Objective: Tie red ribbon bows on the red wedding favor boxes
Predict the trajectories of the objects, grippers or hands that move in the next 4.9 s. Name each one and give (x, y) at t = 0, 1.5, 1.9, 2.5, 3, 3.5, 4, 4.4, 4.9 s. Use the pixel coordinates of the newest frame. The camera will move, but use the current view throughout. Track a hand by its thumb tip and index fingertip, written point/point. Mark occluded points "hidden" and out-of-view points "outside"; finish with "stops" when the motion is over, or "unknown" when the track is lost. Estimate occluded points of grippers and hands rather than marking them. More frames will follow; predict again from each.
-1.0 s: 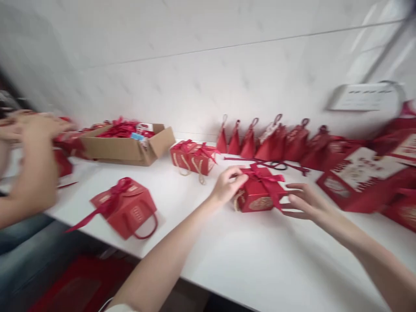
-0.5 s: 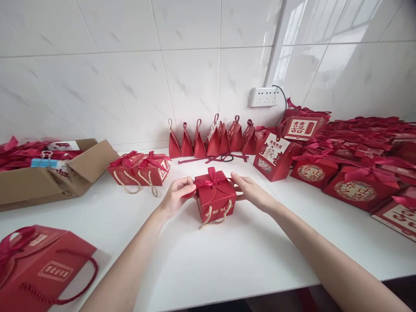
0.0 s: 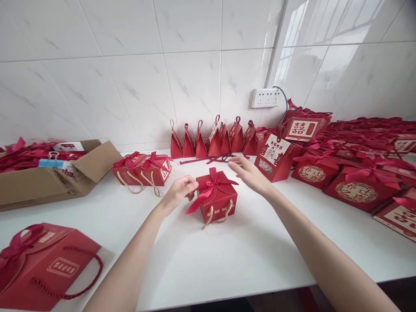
red favor box with gold emblem and gold rope handles: (217, 198) (219, 199) (218, 198) (214, 191) (206, 194) (163, 259) (166, 262) (179, 262) (183, 293)
left hand: (199, 182)/(193, 189) (197, 196)/(189, 203) (143, 166)/(139, 174) (137, 167)/(135, 176) (164, 111)/(163, 125) (148, 78)/(149, 107) (136, 200)/(134, 189) (171, 236)/(158, 239) (166, 263)/(148, 277)
right hand: (227, 164)/(225, 167) (232, 176)/(241, 186) (275, 155)/(281, 161) (278, 154)/(282, 160) (210, 112)/(228, 122) (170, 106)/(201, 117) (263, 276)/(253, 252) (200, 235)/(213, 235) (208, 260)/(224, 268)

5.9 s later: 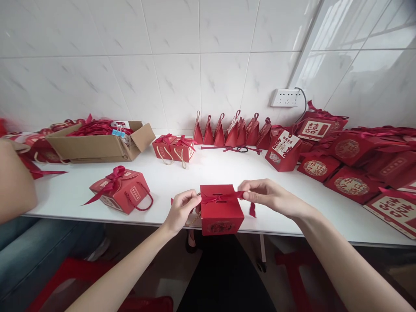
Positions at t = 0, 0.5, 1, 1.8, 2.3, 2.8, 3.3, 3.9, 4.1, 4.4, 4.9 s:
left hand: (202, 196)/(192, 208) (206, 202)/(204, 199) (207, 198)/(211, 199) (220, 178)/(218, 185) (214, 187)/(216, 189) (221, 185)/(222, 197) (217, 185)/(220, 196) (214, 185)/(220, 193) (211, 185)/(215, 198) (204, 196)/(207, 200) (209, 203)/(207, 209)
right hand: (240, 195)/(243, 204) (222, 189)/(216, 193) (224, 189)/(223, 184) (223, 192)/(215, 194) (223, 187)/(219, 190) (226, 187)/(222, 190) (227, 189)/(228, 190) (227, 193)/(224, 195) (234, 193)/(226, 194) (245, 197)/(232, 198) (243, 195)/(249, 205)

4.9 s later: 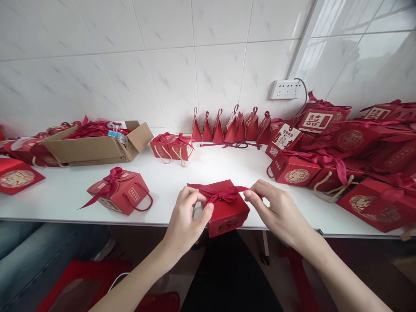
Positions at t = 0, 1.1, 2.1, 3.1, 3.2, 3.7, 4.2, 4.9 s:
red favor box with gold emblem and gold rope handles: (224, 208) (225, 211) (224, 211) (219, 208) (217, 206) (215, 195) (218, 196) (215, 197)
left hand: (208, 202)/(206, 208) (211, 196)/(206, 212) (207, 196)/(199, 210) (216, 210)/(199, 182) (212, 205)/(196, 178) (197, 185)/(203, 181) (213, 201)/(216, 186) (212, 219)/(220, 201)
right hand: (243, 193)/(249, 203) (233, 195)/(232, 190) (242, 196)/(242, 190) (259, 189)/(251, 196) (256, 194)/(249, 199) (242, 198)/(241, 188) (229, 205)/(230, 190) (224, 207)/(223, 170)

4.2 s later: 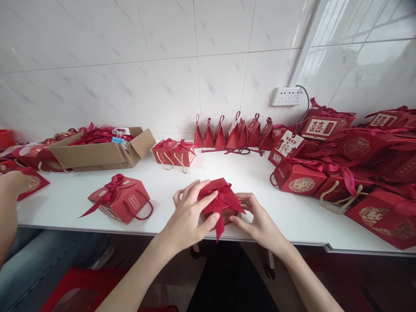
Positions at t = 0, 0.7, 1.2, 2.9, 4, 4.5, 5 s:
red favor box with gold emblem and gold rope handles: (220, 205) (217, 206) (217, 189) (166, 153) stops
red favor box with pink-red bow and red rope handles: (300, 179) (300, 179) (300, 179) (304, 173) (226, 170) (233, 180) (230, 180)
left hand: (214, 211)/(218, 194) (213, 230)/(222, 211) (201, 232)/(210, 225) (228, 174)/(234, 163) (212, 153)/(213, 155) (220, 154)/(220, 161) (225, 159)/(218, 166)
right hand: (231, 215)/(233, 199) (226, 217)/(225, 178) (219, 202)/(226, 170) (270, 168)/(267, 153) (245, 158)/(242, 160) (250, 152)/(253, 173) (241, 167)/(251, 177)

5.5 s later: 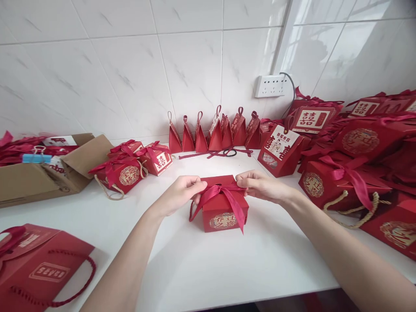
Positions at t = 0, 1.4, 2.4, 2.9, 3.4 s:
small red favor box with white double-happiness label: (158, 159) (158, 159) (154, 159) (164, 157) (173, 156)
left hand: (209, 183)/(198, 195) (208, 180)/(199, 192) (163, 168)/(144, 157) unknown

